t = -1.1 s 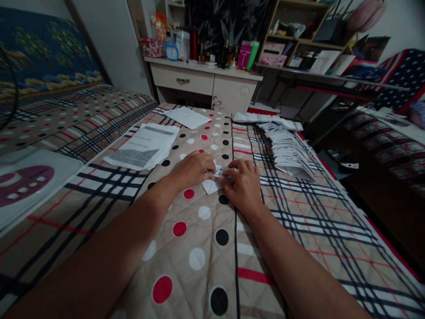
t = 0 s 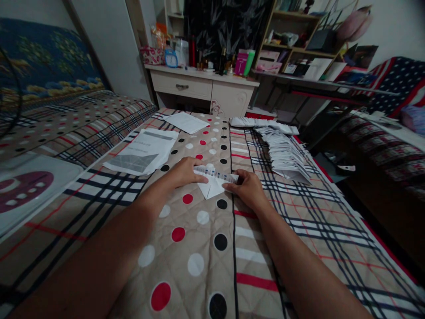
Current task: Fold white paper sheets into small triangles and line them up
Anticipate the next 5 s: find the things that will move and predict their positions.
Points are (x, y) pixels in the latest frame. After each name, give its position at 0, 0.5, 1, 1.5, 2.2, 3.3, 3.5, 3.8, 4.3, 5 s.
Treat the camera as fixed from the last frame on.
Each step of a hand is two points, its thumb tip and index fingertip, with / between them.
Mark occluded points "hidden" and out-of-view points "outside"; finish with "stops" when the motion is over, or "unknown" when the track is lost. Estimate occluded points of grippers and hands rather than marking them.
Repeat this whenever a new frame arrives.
folded white printed paper: (214, 182) (220, 168) (217, 176) stops
left hand: (207, 181)/(205, 170) (202, 163)/(208, 166) (201, 179)/(210, 181) (209, 172)/(206, 174) unknown
right hand: (224, 185)/(229, 180) (243, 175)/(236, 174) (234, 186)/(230, 184) (235, 177)/(234, 178) (235, 181)/(240, 182) (236, 178)/(239, 181) (235, 178)/(240, 182) (235, 179)/(239, 182) (237, 180)/(237, 177) (237, 187)/(233, 180)

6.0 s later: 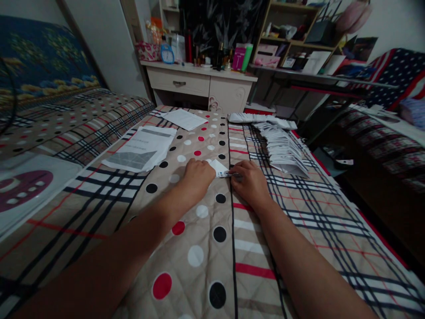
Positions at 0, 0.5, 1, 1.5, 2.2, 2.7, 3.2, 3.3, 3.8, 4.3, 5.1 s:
folded white printed paper: (218, 168) (220, 165) (225, 167) (223, 178) (220, 176) (220, 177) (220, 177) (220, 178) (219, 177) stops
left hand: (203, 176)/(207, 178) (214, 171)/(214, 171) (219, 166)/(221, 167) (222, 176)/(224, 168) (217, 172)/(221, 165) (218, 171)/(220, 168) (218, 170)/(222, 167) (219, 170)/(223, 168) (216, 169)/(220, 166) (219, 169)/(216, 168) (217, 168)/(214, 168)
right hand: (233, 176)/(228, 174) (236, 173)/(231, 172) (228, 169)/(226, 171) (229, 168)/(225, 171) (228, 173)/(230, 169) (228, 172)/(227, 168) (228, 172)/(229, 170) (227, 173)/(228, 171) (229, 171)/(231, 172) (226, 171)/(228, 173) (230, 171)/(233, 175)

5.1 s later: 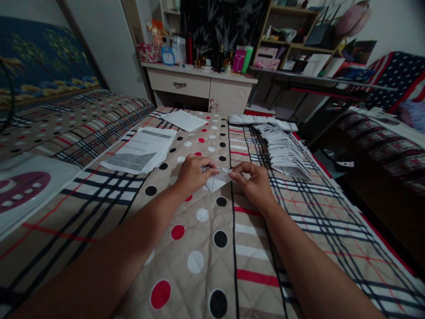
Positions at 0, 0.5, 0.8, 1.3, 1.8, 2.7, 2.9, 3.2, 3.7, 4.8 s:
folded white printed paper: (216, 180) (218, 179) (218, 186) (209, 184) (212, 171) (217, 162) (211, 168) (208, 175) (204, 180) (219, 173)
left hand: (217, 170)/(215, 170) (217, 170)/(221, 166) (223, 172)/(222, 175) (210, 154)/(197, 169) (181, 138)/(178, 157) (212, 153)/(207, 169) (202, 146)/(204, 162) (217, 162)/(209, 151) (200, 145)/(195, 160) (224, 167)/(219, 171)
right hand: (231, 173)/(234, 177) (230, 174)/(237, 170) (223, 177)/(224, 179) (218, 181)/(226, 190) (223, 179)/(228, 182) (219, 175)/(225, 177) (217, 179)/(222, 181) (215, 186)/(221, 189) (212, 188)/(221, 193) (220, 175)/(224, 181)

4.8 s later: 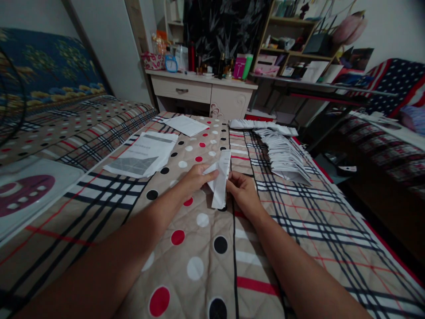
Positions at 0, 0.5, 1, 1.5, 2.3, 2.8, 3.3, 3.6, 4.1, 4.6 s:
folded white printed paper: (220, 177) (231, 178) (228, 175) (222, 168) (222, 182) (224, 188) (221, 184) (221, 186) (226, 196) (225, 177)
left hand: (224, 172)/(220, 175) (222, 178)/(233, 177) (219, 182)/(223, 183) (224, 177)/(218, 179) (217, 173)/(222, 167) (222, 174)/(227, 175) (223, 175)/(225, 169) (225, 176)/(221, 177) (230, 185)/(219, 191) (218, 182)/(216, 180)
right hand: (220, 179)/(224, 186) (231, 179)/(237, 184) (235, 177)/(238, 185) (240, 167)/(237, 175) (228, 175)/(229, 172) (224, 177)/(232, 185) (228, 182)/(227, 181) (228, 175)/(228, 179) (230, 173)/(234, 188) (234, 169)/(232, 169)

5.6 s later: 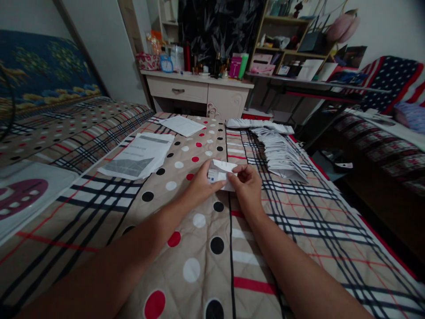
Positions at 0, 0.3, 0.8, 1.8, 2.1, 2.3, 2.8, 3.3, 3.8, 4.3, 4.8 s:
folded white printed paper: (222, 175) (221, 178) (220, 182) (219, 187) (222, 186) (220, 177) (223, 166) (216, 177) (215, 181) stops
left hand: (225, 182)/(218, 160) (216, 183)/(222, 165) (218, 171)/(220, 166) (225, 178)/(222, 169) (224, 184)/(221, 182) (220, 175)/(219, 174) (214, 174)/(222, 176) (215, 172)/(213, 172) (210, 180)/(211, 174) (203, 181)/(209, 182) (203, 182)/(208, 187)
right hand: (228, 174)/(235, 172) (227, 172)/(231, 173) (223, 173)/(226, 172) (226, 172)/(226, 180) (229, 170)/(229, 176) (225, 175)/(227, 171) (231, 176)/(226, 174) (224, 175)/(226, 181) (223, 183)/(222, 179) (227, 185)/(222, 185) (229, 186)/(220, 190)

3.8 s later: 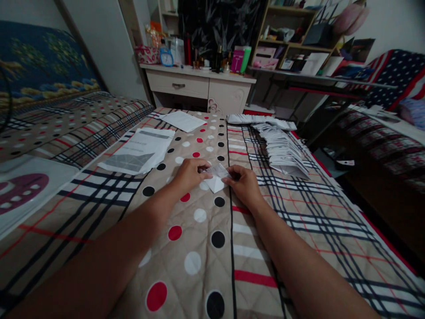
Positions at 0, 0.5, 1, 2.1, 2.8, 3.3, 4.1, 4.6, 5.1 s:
folded white printed paper: (216, 176) (216, 179) (215, 178) (215, 177) (217, 179) (215, 178) (220, 172) (222, 170) (224, 164)
left hand: (211, 176)/(212, 169) (204, 177)/(210, 178) (204, 177)/(210, 182) (203, 177)/(210, 181) (206, 181)/(210, 184) (213, 184)/(208, 172) (215, 174)/(205, 175) (212, 164)/(205, 176) (206, 158)/(199, 172)
right hand: (224, 179)/(224, 175) (228, 181)/(223, 180) (230, 181)/(222, 186) (233, 180)/(223, 182) (235, 184)/(224, 185) (229, 183)/(226, 185) (227, 174)/(231, 175) (234, 168)/(234, 175) (237, 163)/(239, 172)

